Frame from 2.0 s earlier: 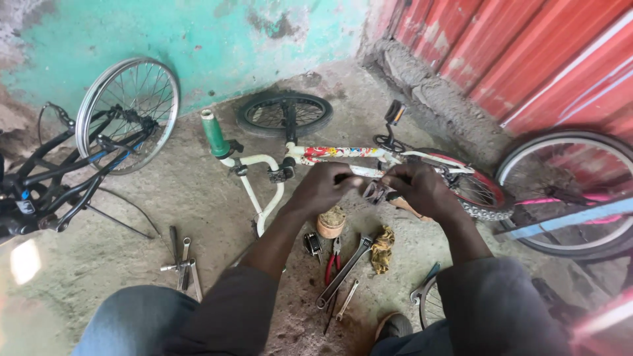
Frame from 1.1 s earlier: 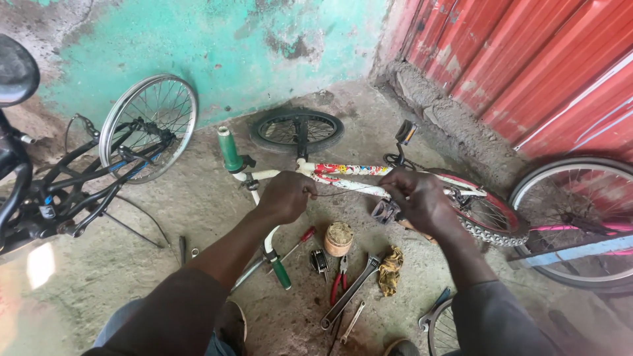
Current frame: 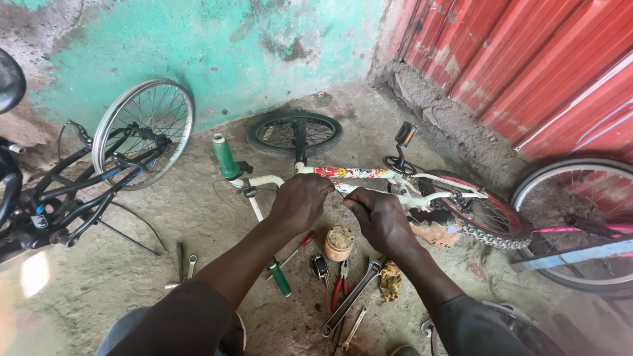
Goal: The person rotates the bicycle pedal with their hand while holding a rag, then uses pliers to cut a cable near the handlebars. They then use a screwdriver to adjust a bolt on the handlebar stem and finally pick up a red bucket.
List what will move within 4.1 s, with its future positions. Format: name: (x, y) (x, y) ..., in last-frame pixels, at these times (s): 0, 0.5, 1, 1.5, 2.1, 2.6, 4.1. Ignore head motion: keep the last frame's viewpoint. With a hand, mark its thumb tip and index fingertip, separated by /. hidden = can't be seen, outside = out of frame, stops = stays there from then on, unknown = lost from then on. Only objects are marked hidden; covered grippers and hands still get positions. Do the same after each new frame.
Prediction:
thin steel brake cable: (339, 192) (341, 200) (338, 203) (337, 193) (337, 208) (352, 199) (374, 211)
left hand: (326, 189)/(328, 193) (334, 198)/(336, 197) (332, 196)/(335, 200) (315, 189)/(312, 190) (328, 198)/(327, 204) (329, 202)/(330, 206) (357, 208)/(358, 211)
right hand: (347, 203)/(347, 208) (346, 204)/(346, 210) (344, 207)/(342, 215) (359, 203)/(357, 203) (352, 211)/(342, 218) (374, 211)/(369, 207) (389, 220)/(385, 214)

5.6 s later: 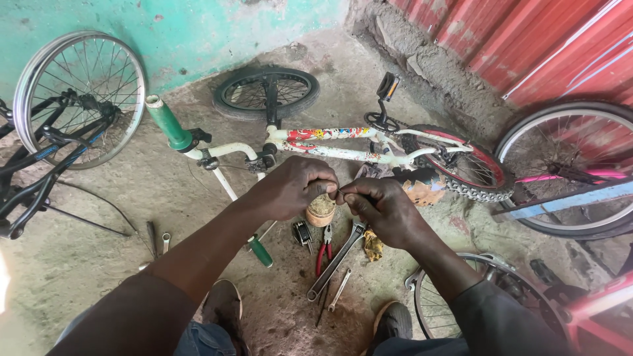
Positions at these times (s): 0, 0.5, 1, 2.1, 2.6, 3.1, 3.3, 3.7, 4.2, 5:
thin steel brake cable: (338, 194) (337, 200) (342, 183) (343, 182) (345, 183) (342, 187) (343, 179) (349, 182) (354, 182) (343, 182)
left hand: (331, 182)/(335, 193) (332, 188)/(334, 195) (328, 180)/(326, 186) (328, 178)/(335, 180) (331, 178)/(332, 183) (336, 178)/(336, 185) (325, 174)/(326, 176) (337, 185)/(341, 184) (338, 181)/(348, 181) (333, 183)/(340, 177)
right hand: (349, 198)/(339, 202) (348, 201)/(342, 203) (356, 191)/(356, 196) (359, 188)/(357, 190) (360, 192)/(354, 191) (358, 192)/(351, 201) (366, 189)/(359, 188) (359, 188)/(360, 186) (361, 184)/(362, 184) (357, 190)/(355, 189)

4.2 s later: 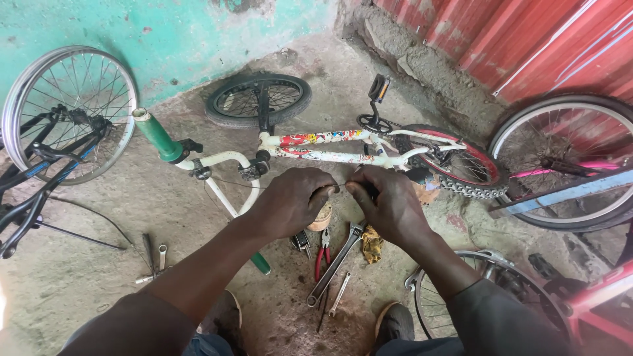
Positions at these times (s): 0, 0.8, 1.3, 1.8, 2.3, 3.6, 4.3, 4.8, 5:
thin steel brake cable: (342, 185) (332, 186) (332, 186) (333, 190) (332, 182) (337, 188) (335, 197) (334, 195) (332, 186)
left hand: (327, 185)/(337, 184) (322, 187)/(328, 181) (321, 183)/(322, 181) (318, 191)/(321, 193) (313, 182)/(317, 184) (322, 188)/(326, 191) (325, 192)/(331, 192) (323, 191)/(326, 192) (305, 182)/(310, 181)
right hand: (349, 187)/(351, 187) (346, 193)/(345, 192) (339, 195)/(339, 193) (341, 199)/(343, 195) (346, 196)/(349, 187) (343, 196)/(343, 186) (346, 204)/(343, 203) (347, 198)/(343, 199) (359, 190)/(356, 187)

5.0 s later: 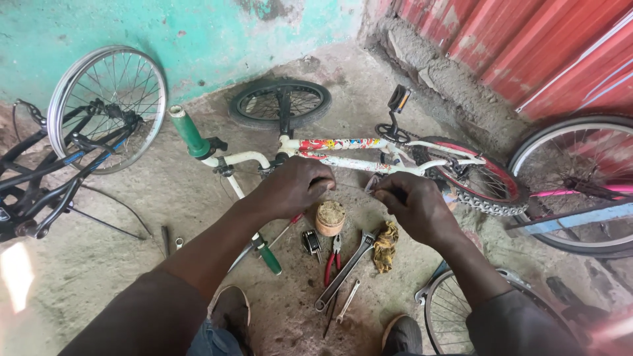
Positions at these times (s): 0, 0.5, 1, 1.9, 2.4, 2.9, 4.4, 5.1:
thin steel brake cable: (354, 190) (351, 191) (351, 200) (352, 199) (353, 204) (352, 185) hidden hidden
left hand: (328, 184)/(332, 184) (332, 192)/(338, 196) (344, 191)/(350, 193) (343, 197)/(343, 195) (336, 197)/(340, 202) (325, 190)/(329, 187) (365, 261)/(362, 218) (376, 216)/(371, 196)
right hand: (380, 196)/(378, 193) (372, 200)/(365, 200) (363, 204)/(354, 210) (367, 206)/(370, 216) (373, 202)/(369, 204) (384, 197)/(378, 197) (534, 309)/(523, 283) (453, 214)/(444, 207)

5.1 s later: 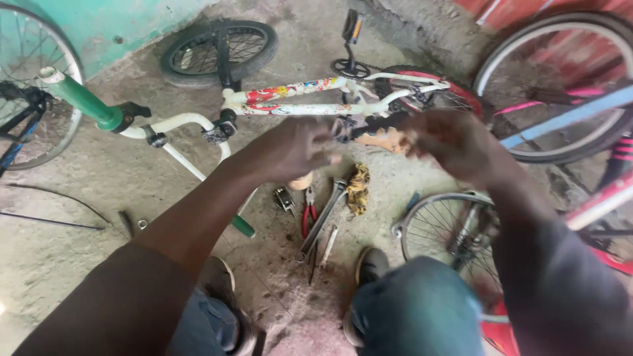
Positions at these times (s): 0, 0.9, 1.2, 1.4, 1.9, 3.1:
coiled black cable housing: hidden outside outside outside outside (276, 163)
left hand: (332, 159)/(324, 137) (404, 140)/(405, 128) (533, 319)/(522, 299) outside/(509, 354) (464, 344)/(457, 336) (245, 133)/(265, 147)
right hand: (412, 140)/(403, 134) (502, 161)/(488, 141) outside/(625, 331) outside outside (281, 162)/(276, 106)

